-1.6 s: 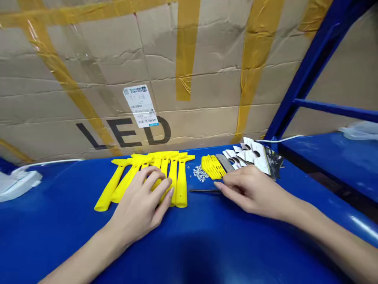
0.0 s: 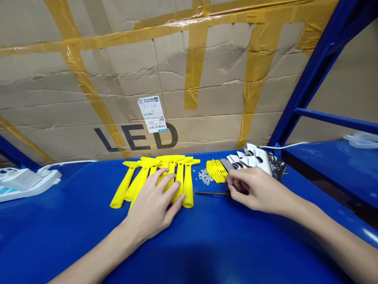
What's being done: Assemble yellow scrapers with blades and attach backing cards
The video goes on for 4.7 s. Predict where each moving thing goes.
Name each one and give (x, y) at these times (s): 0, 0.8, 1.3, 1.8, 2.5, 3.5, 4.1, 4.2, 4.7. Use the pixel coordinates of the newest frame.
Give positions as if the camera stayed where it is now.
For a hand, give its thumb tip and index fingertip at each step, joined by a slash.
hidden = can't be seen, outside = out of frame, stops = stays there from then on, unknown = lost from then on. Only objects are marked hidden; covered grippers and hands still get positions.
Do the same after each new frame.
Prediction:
yellow scraper handle: (123, 185) (123, 185) (122, 185) (121, 185) (170, 157) (193, 171) (192, 172) (192, 172) (186, 172)
metal scraper blade: hidden hidden hidden hidden hidden (230, 167) (231, 151) (235, 152) (226, 146)
left hand: (181, 195)/(180, 187) (188, 172)/(182, 180) (152, 168)/(152, 171) (127, 177)/(128, 173) (177, 162)/(181, 158) (202, 176)/(202, 164) (201, 176)/(202, 166) (201, 176)/(201, 167) (194, 177)/(196, 168)
right hand: (234, 188)/(236, 192) (230, 182)/(233, 188) (206, 182)/(209, 190) (153, 170)/(164, 169) (216, 163)/(219, 168) (242, 172)/(237, 172) (231, 160)/(230, 147) (231, 164)/(233, 158) (220, 157)/(235, 157)

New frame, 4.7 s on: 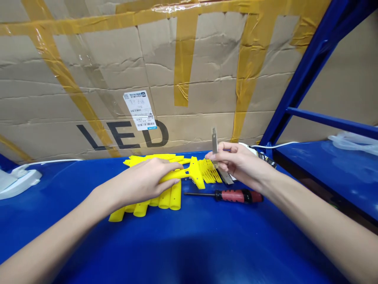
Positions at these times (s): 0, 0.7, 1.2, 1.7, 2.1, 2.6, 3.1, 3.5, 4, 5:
yellow scraper handle: (172, 174) (175, 174) (177, 173) (169, 166) (168, 167) (171, 170) (172, 173) (174, 176) (175, 175) (173, 169)
metal scraper blade: (214, 147) (210, 168) (208, 173) (197, 164) (197, 165) (200, 168) (202, 171) (205, 174) (204, 174) (201, 166)
yellow clamp plate: hidden hidden hidden hidden hidden hidden (215, 167) (220, 162) (224, 159) (206, 169)
left hand: (181, 179)/(185, 169) (182, 180)/(190, 168) (182, 179)/(191, 168) (174, 171)/(179, 161) (175, 172)/(181, 162) (178, 175)/(183, 165) (179, 177)/(183, 166) (183, 180)/(187, 169) (183, 179)/(186, 169) (178, 176)/(183, 167)
right hand: (207, 159)/(224, 159) (202, 171)/(209, 174) (201, 178)/(215, 161) (218, 166)/(222, 165) (221, 171)/(217, 169) (222, 168)/(219, 171) (221, 167)/(219, 169) (221, 164)/(219, 152) (224, 162)/(231, 158) (202, 174)/(212, 174)

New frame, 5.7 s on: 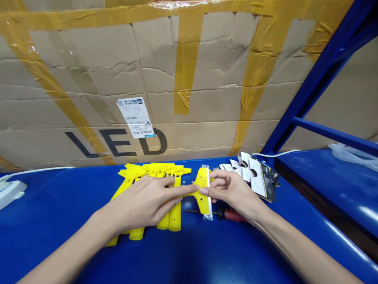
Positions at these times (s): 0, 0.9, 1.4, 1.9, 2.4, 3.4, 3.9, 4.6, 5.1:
yellow scraper handle: (176, 194) (144, 180) (147, 181) (148, 186) (153, 192) (143, 187) (142, 188) (146, 185) (146, 188)
metal scraper blade: (209, 193) (174, 182) (175, 181) (176, 187) (184, 200) (176, 186) stops
yellow clamp plate: (203, 191) (168, 180) (169, 180) (171, 185) (177, 194) (170, 185) stops
left hand: (177, 197)/(198, 188) (149, 185)/(164, 177) (150, 185)/(164, 179) (151, 190)/(167, 183) (154, 195)/(172, 189) (145, 192)/(164, 180) (147, 193)/(166, 182) (147, 188)/(163, 180) (149, 189)/(165, 183)
right hand: (197, 196)/(204, 186) (191, 191)/(188, 195) (191, 189)/(189, 189) (189, 182)/(191, 183) (181, 182)/(183, 190) unknown

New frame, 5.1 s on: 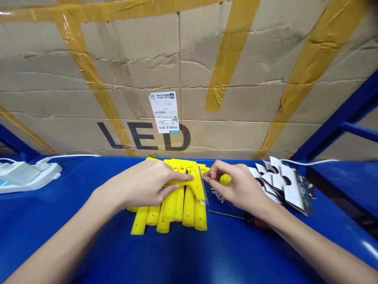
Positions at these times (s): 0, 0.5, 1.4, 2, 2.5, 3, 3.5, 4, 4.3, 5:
yellow scraper handle: (174, 183) (178, 185) (190, 191) (188, 191) (185, 190) (185, 188) (199, 193) (205, 192) (205, 189) (181, 188)
metal scraper blade: (203, 185) (209, 180) (220, 183) (220, 185) (217, 186) (217, 183) (239, 194) (238, 193) (238, 190) (217, 154)
yellow clamp plate: (197, 183) (204, 184) (215, 190) (214, 191) (212, 190) (211, 188) (230, 191) (230, 190) (230, 188) hidden
left hand: (178, 184)/(191, 180) (184, 189)/(197, 181) (193, 193)/(208, 184) (190, 195)/(206, 187) (191, 192)/(206, 184) (189, 191)/(204, 182) (198, 193)/(219, 186) (182, 200)/(229, 200) (185, 197)/(228, 200) (201, 178)/(205, 158)
right hand: (210, 179)/(213, 183) (220, 204)/(210, 206) (224, 212)/(217, 199) (227, 209)/(214, 200) (223, 212)/(212, 197) (221, 215)/(209, 195) (234, 190)/(231, 189) (231, 195)/(235, 193) (234, 189)/(234, 191) (245, 186)/(239, 188)

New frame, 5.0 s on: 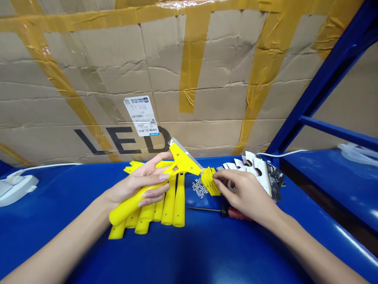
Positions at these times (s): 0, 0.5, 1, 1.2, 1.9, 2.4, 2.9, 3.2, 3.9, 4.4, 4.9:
yellow scraper handle: (152, 188) (151, 190) (148, 192) (148, 191) (154, 202) (155, 213) (154, 200) (151, 198) (150, 200) (155, 202) (162, 215)
metal scraper blade: (187, 153) (187, 159) (186, 160) (185, 159) (193, 166) (199, 174) (189, 164) (186, 162) (188, 162) (191, 166) (200, 166)
small silver screw: hidden hidden hidden hidden (197, 184) (198, 194) (195, 179) (191, 176) (192, 177) (195, 182) (200, 189)
small silver screw: hidden hidden hidden hidden hidden hidden hidden hidden hidden (208, 191) (198, 179)
left hand: (170, 177)/(178, 158) (171, 178)/(179, 161) (167, 179)/(176, 160) (168, 181)/(176, 160) (179, 191)/(186, 170) (179, 204)/(187, 176) (179, 187)/(183, 166) (177, 184)/(181, 166) (178, 184)/(181, 166) (182, 189)/(184, 169) (192, 202)/(194, 173)
right hand: (218, 181)/(214, 184) (213, 192)/(207, 195) (213, 196)/(208, 199) (213, 197)/(208, 195) (201, 183)/(201, 185) (201, 195)/(203, 168) (211, 187)/(210, 183) (211, 196)/(207, 197) (212, 202)/(201, 200) (210, 192)/(211, 187) (203, 177)/(208, 176)

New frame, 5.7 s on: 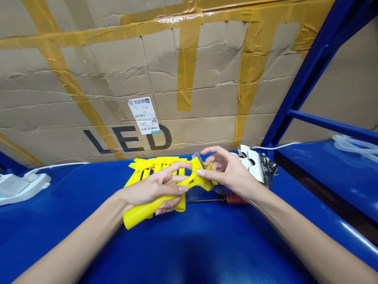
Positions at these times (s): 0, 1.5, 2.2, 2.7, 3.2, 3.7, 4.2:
yellow scraper handle: (164, 197) (156, 184) (155, 186) (157, 189) (161, 195) (154, 190) (156, 192)
metal scraper blade: (202, 163) (187, 154) (186, 156) (184, 155) (188, 158) (177, 151) (181, 154)
red and black screwdriver: (231, 199) (233, 157) (238, 173) (229, 169) (230, 168) (222, 160) (228, 160)
small silver screw: (205, 185) (190, 166) (189, 168) hidden hidden hidden hidden
small silver screw: (196, 170) (180, 154) (181, 158) hidden hidden hidden hidden
left hand: (190, 188)/(196, 168) (178, 170)/(181, 156) (178, 171)/(180, 160) (182, 170)/(180, 157) (185, 173)/(181, 158) (180, 167)/(174, 154) (183, 170)/(177, 156)
right hand: (196, 173)/(201, 155) (239, 161)/(230, 156) (238, 173)/(235, 168) (242, 168)/(243, 164) (251, 157)/(250, 159) (239, 152)/(239, 146) (245, 157)/(241, 149)

